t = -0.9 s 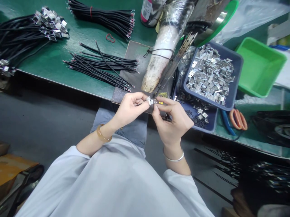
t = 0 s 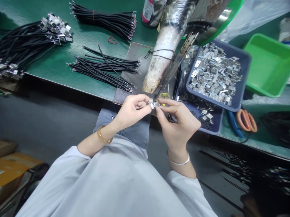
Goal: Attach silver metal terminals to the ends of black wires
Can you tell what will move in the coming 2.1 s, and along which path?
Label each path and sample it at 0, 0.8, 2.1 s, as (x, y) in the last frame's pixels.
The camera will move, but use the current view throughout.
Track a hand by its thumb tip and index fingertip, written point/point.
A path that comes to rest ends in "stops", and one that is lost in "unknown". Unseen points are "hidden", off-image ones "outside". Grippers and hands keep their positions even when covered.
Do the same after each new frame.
left hand: (154, 107)/(150, 109) (157, 106)/(151, 108) (148, 104)/(151, 107)

